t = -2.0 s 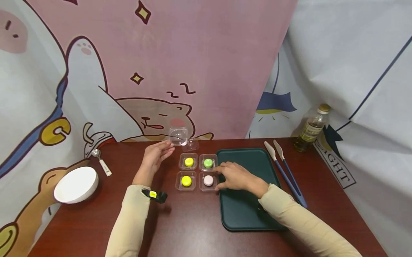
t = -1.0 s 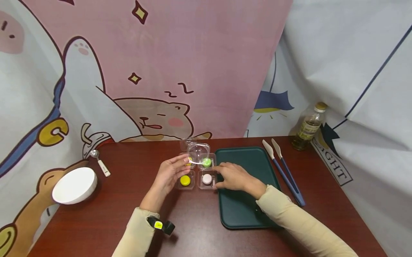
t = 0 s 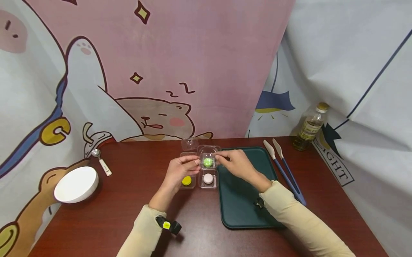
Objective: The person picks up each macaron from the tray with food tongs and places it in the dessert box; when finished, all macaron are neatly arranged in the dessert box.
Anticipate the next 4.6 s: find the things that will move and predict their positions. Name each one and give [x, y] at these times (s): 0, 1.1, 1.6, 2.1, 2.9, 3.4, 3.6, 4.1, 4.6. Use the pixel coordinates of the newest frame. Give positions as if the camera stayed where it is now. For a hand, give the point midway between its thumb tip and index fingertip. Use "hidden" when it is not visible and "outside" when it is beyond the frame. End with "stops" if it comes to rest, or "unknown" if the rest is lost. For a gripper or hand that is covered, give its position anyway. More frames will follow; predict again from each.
clear plastic lid: [209, 156] [212, 159] [211, 163] [209, 168] [209, 177] stops
left hand: [204, 160] [210, 161] [209, 163] [208, 170] [207, 177] stops
right hand: [219, 156] [223, 157] [223, 164] [222, 169] [221, 178] stops

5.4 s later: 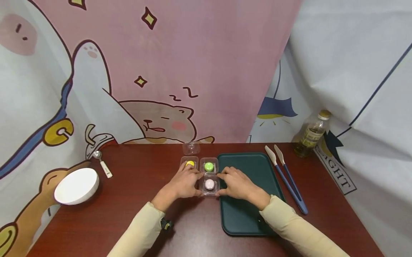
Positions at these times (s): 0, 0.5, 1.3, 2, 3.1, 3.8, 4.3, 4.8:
left hand: [208, 185] [200, 177] [186, 181] stops
right hand: [221, 186] [224, 175] [214, 145] [208, 149] [203, 151] [204, 155] [205, 150] [209, 149]

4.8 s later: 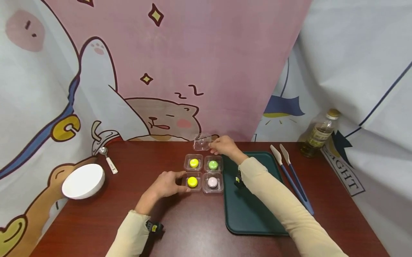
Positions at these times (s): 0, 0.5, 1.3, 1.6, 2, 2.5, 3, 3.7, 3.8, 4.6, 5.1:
clear plastic lid: [203, 143] [207, 143] [201, 146] [199, 148] [200, 150] [199, 154] [198, 159] [196, 165] [197, 166] [192, 179] [191, 179]
left hand: [192, 181] [191, 180] [191, 150] [194, 147] [197, 151] [197, 152] [197, 157] [196, 166] [195, 167] [190, 178] [191, 179]
right hand: [214, 147] [219, 149] [216, 150] [215, 151] [215, 152] [213, 155] [212, 159] [210, 167] [210, 168] [203, 179] [202, 180]

